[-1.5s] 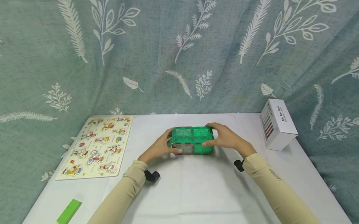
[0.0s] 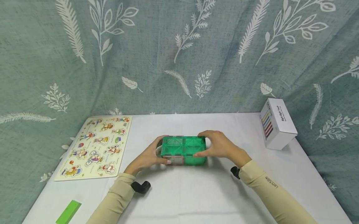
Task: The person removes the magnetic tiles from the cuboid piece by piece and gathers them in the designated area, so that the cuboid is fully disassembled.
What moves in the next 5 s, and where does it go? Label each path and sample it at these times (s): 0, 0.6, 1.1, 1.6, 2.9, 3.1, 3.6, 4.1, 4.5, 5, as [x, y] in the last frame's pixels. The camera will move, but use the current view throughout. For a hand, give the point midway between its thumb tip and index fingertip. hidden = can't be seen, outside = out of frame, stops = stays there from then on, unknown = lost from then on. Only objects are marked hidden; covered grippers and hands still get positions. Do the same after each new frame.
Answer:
green square magnetic tile: [195, 146] [194, 146] [194, 145] [195, 143] [194, 131] [194, 131] [194, 132] [194, 132] stops
right hand: [189, 145] [189, 146] [189, 146] [189, 142] [191, 134] [188, 137] [185, 137] [187, 139] [185, 138] [183, 136]

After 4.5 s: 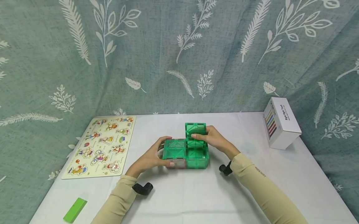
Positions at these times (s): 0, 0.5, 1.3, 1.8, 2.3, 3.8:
green magnetic tile cuboid: [186, 154] [186, 154] [181, 157] [179, 158] [179, 158] [176, 159]
green square magnetic tile: [195, 131] [194, 130] [200, 129] [200, 127] [197, 127] [194, 123]
green square magnetic tile: [208, 154] [208, 154] [199, 156] stops
green square magnetic tile: [196, 144] [195, 144] [186, 147] stops
left hand: [166, 149] [165, 150] [161, 153] [158, 155] [159, 155] [156, 156]
right hand: [188, 138] [185, 135] [192, 128] [194, 127] [195, 127] [191, 130]

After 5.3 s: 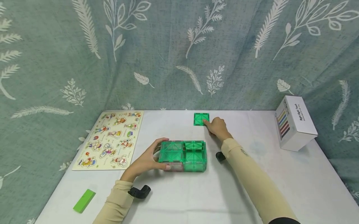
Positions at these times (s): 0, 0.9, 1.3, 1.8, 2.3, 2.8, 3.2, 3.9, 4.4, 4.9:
right hand: [199, 127] [184, 139] [185, 146] [186, 147] [185, 146] [185, 145] [186, 145] [191, 145] [194, 148] [195, 148]

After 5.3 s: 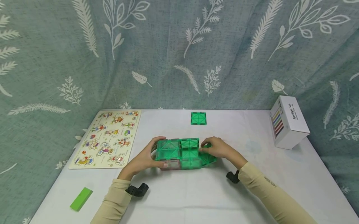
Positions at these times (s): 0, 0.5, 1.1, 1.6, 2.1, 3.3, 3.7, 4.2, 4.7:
green square magnetic tile: [208, 156] [209, 157] [209, 156] [209, 156] [211, 156] [217, 135] [221, 128] [220, 123] [220, 121]
right hand: [194, 148] [194, 151] [196, 150] [199, 151] [202, 150] [215, 130] [219, 121] [220, 119] [220, 118]

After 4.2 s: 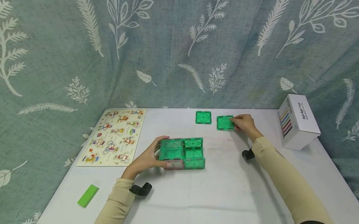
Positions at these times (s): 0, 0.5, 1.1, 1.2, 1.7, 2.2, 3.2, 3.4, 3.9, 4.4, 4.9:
right hand: [225, 118] [225, 117] [225, 115] [225, 115] [224, 116] [223, 116] [224, 116] [226, 116] [220, 119] [198, 134] [186, 148]

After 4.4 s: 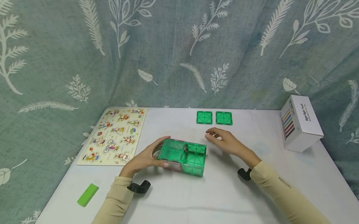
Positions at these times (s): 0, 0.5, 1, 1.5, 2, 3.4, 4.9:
left hand: [162, 149] [163, 149] [163, 144] stops
right hand: [199, 134] [186, 148] [182, 149] [181, 150] [181, 151] [185, 156] [188, 156]

